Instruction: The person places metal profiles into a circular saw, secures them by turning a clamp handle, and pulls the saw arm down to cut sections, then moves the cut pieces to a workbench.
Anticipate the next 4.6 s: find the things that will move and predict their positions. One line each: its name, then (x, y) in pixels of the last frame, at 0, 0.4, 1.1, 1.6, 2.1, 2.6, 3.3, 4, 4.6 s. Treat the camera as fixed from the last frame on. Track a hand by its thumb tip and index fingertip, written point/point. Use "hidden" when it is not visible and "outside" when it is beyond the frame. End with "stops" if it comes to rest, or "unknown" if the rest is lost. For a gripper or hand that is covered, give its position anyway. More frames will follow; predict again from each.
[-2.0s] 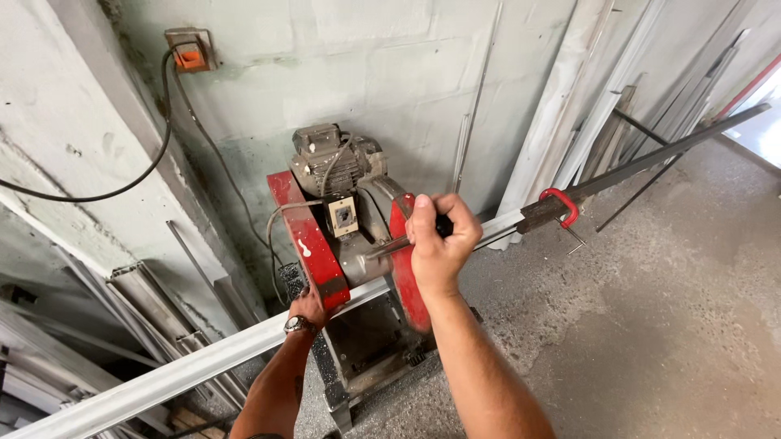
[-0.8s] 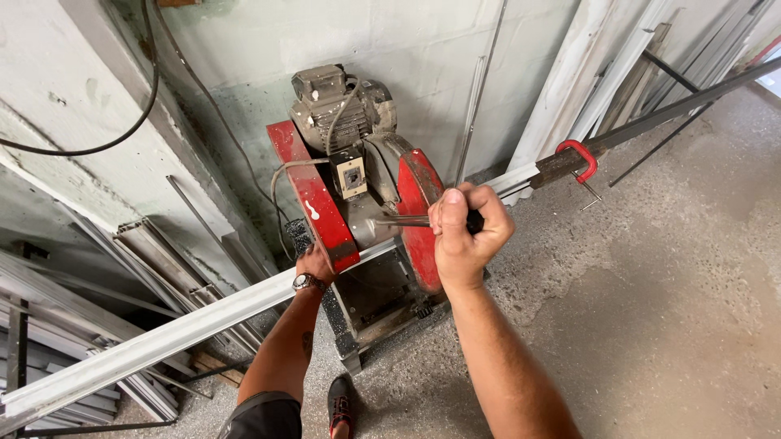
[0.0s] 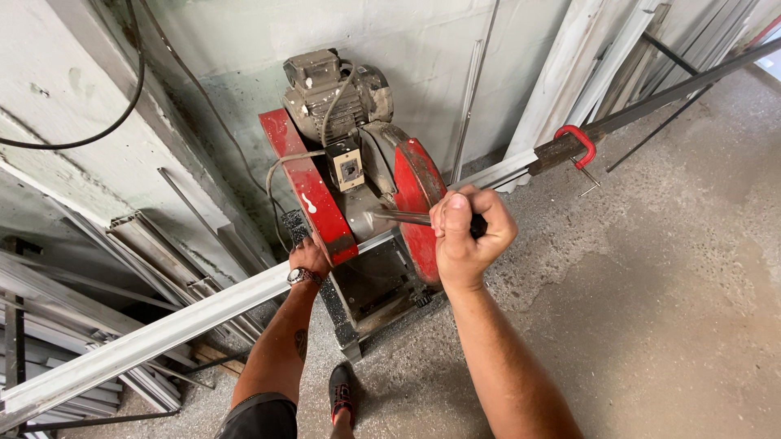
red circular saw arm with lever: (370, 198) (371, 200) (374, 204) (372, 208) (369, 209) (363, 172) (358, 151) (363, 150) (370, 144)
left hand: (330, 253)/(316, 244) (330, 260)/(318, 242) (320, 261)/(321, 237) (315, 257)/(320, 234) (319, 258)/(318, 239) (339, 260)/(320, 243) (333, 267)/(323, 246) (338, 271)/(324, 239) outside
right hand: (457, 192)/(451, 219) (463, 213)/(458, 240) (476, 265)/(465, 285) (481, 291)/(469, 307) (480, 299)/(466, 316) (408, 34)/(404, 69) outside outside outside

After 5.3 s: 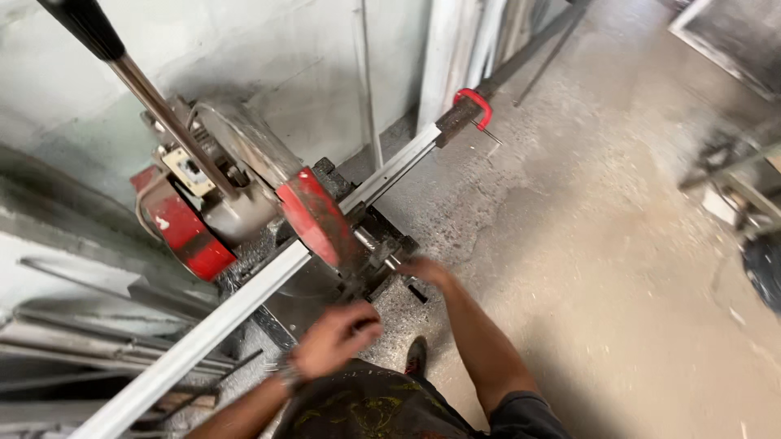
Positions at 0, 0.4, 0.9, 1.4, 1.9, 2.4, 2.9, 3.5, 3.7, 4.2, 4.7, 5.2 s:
short white metal profile: (386, 178) (386, 178) (386, 178) (386, 178) (386, 178) (376, 179) (385, 177) (414, 102) (424, 54) (511, 52) outside outside
left hand: (371, 323)/(374, 318) (429, 267)/(418, 284) (403, 280)/(402, 280) (400, 284)/(409, 289) (408, 271)/(403, 282) (418, 268)/(397, 281) (423, 274)/(407, 293) (420, 237)/(405, 239) (429, 219)/(413, 214) (489, 202)/(459, 185) outside outside
right hand: (394, 264)/(399, 263) (405, 257)/(406, 282) (396, 270)/(406, 274) (406, 305)/(400, 287) (405, 201)/(405, 212) (391, 163)/(391, 172) (397, 158)/(398, 161) (409, 93)/(413, 97) (413, 61)/(418, 64) (510, 117)/(503, 98) outside outside

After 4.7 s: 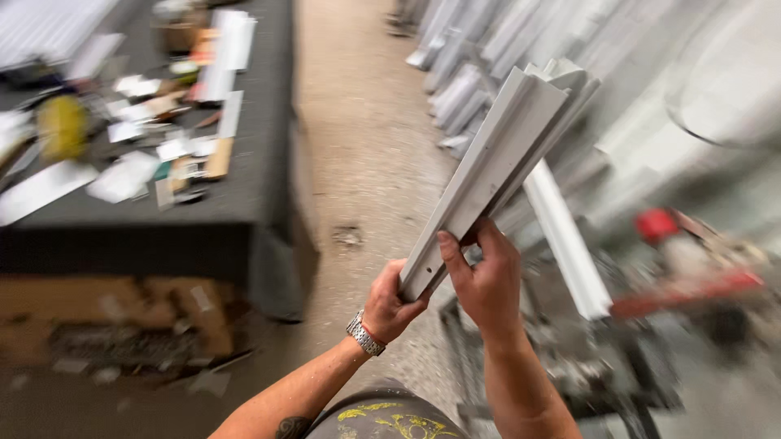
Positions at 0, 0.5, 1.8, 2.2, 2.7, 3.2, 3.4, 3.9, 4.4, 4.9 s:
short white metal profile: (488, 177) (80, 329) outside outside outside outside outside outside outside hidden
left hand: (427, 297)/(414, 268) (96, 354)/(106, 332) outside outside outside outside outside outside outside outside
right hand: (446, 237)/(460, 238) (168, 338)/(164, 321) outside outside outside outside outside outside outside outside

